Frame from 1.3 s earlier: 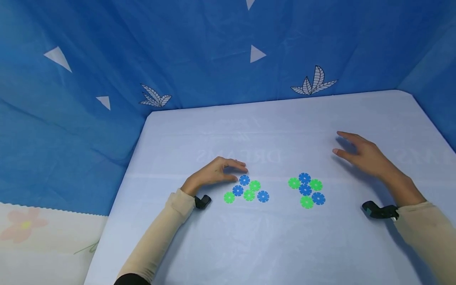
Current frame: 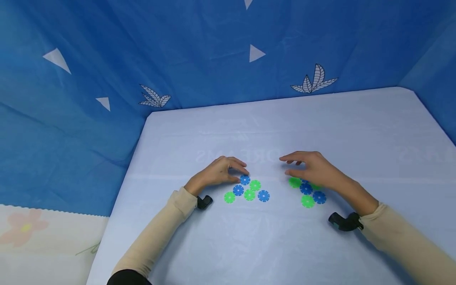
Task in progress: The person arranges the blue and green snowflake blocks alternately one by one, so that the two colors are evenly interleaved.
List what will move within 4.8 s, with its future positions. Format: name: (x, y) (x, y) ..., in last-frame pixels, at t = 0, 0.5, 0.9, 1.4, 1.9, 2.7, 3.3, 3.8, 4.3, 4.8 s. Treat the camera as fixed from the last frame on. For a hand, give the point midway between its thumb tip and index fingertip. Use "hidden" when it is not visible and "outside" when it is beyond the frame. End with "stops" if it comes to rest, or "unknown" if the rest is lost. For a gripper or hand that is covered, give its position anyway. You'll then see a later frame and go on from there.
blue snowflake block: (245, 180) (245, 180) (245, 180) (246, 179) (244, 175) (239, 148) (235, 140) (235, 143) stops
left hand: (244, 180) (246, 180) (247, 181) (246, 181) (244, 175) (238, 147) (234, 139) (235, 141) (233, 143) (233, 144)
right hand: (284, 168) (262, 183) (257, 187) stops

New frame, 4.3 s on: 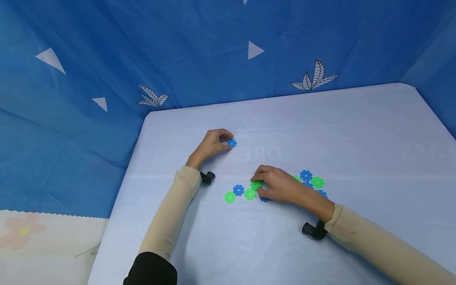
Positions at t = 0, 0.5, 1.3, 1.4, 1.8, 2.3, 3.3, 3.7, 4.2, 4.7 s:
green snowflake block: (256, 185) (256, 186) (250, 160) (248, 159) (244, 152) (241, 146) stops
right hand: (255, 187) (255, 188) (248, 162) (246, 160) (242, 152) (240, 146) (241, 145) unknown

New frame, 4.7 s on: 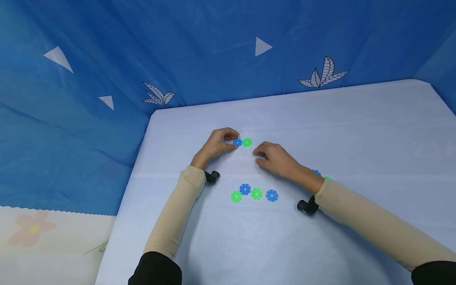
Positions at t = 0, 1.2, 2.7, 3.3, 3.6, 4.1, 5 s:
blue snowflake block: (272, 196) (272, 196) (273, 197) (270, 190) (267, 185) (262, 177) (257, 161)
left hand: (238, 141) (247, 141) stops
right hand: (255, 157) (270, 196) (272, 201) (269, 193) (266, 188) (260, 179) (255, 162)

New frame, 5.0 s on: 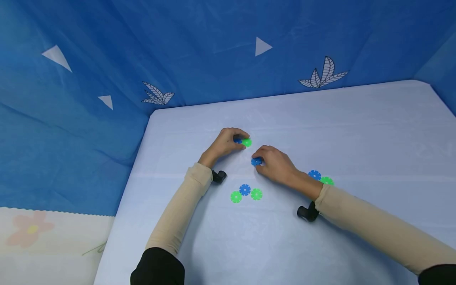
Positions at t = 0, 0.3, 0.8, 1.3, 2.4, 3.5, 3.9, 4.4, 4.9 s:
blue snowflake block: (256, 162) (257, 155) (257, 148) (257, 145) stops
right hand: (255, 162) (255, 156) (255, 148) (255, 145) (255, 142) (254, 144) (255, 164) (258, 185) (258, 197)

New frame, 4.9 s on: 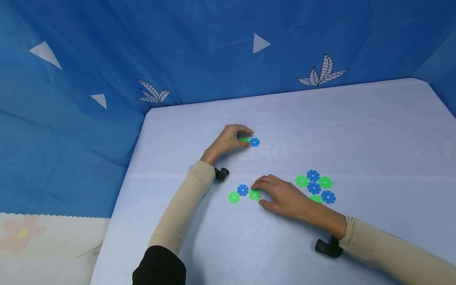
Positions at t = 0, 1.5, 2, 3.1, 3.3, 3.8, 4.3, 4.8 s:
green snowflake block: (254, 195) (255, 198) (258, 199) (261, 183) (262, 178) (263, 168) (263, 157) (265, 151)
right hand: (256, 198) (253, 202) (256, 204) (260, 185) (260, 181) (262, 170) (263, 157) (263, 151)

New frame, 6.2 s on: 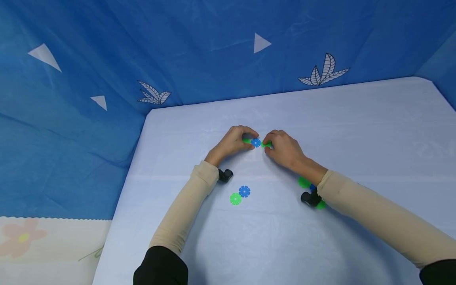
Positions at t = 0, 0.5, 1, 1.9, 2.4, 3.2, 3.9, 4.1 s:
blue snowflake block: (244, 191) (244, 191) (244, 191) (244, 191) (244, 193) (248, 195) (262, 179) (267, 171)
left hand: (257, 142) (257, 142) (257, 141) (257, 142) (264, 140) stops
right hand: (265, 147) (265, 144) (256, 166) (244, 194) (242, 195) (246, 198) (261, 181) (266, 173)

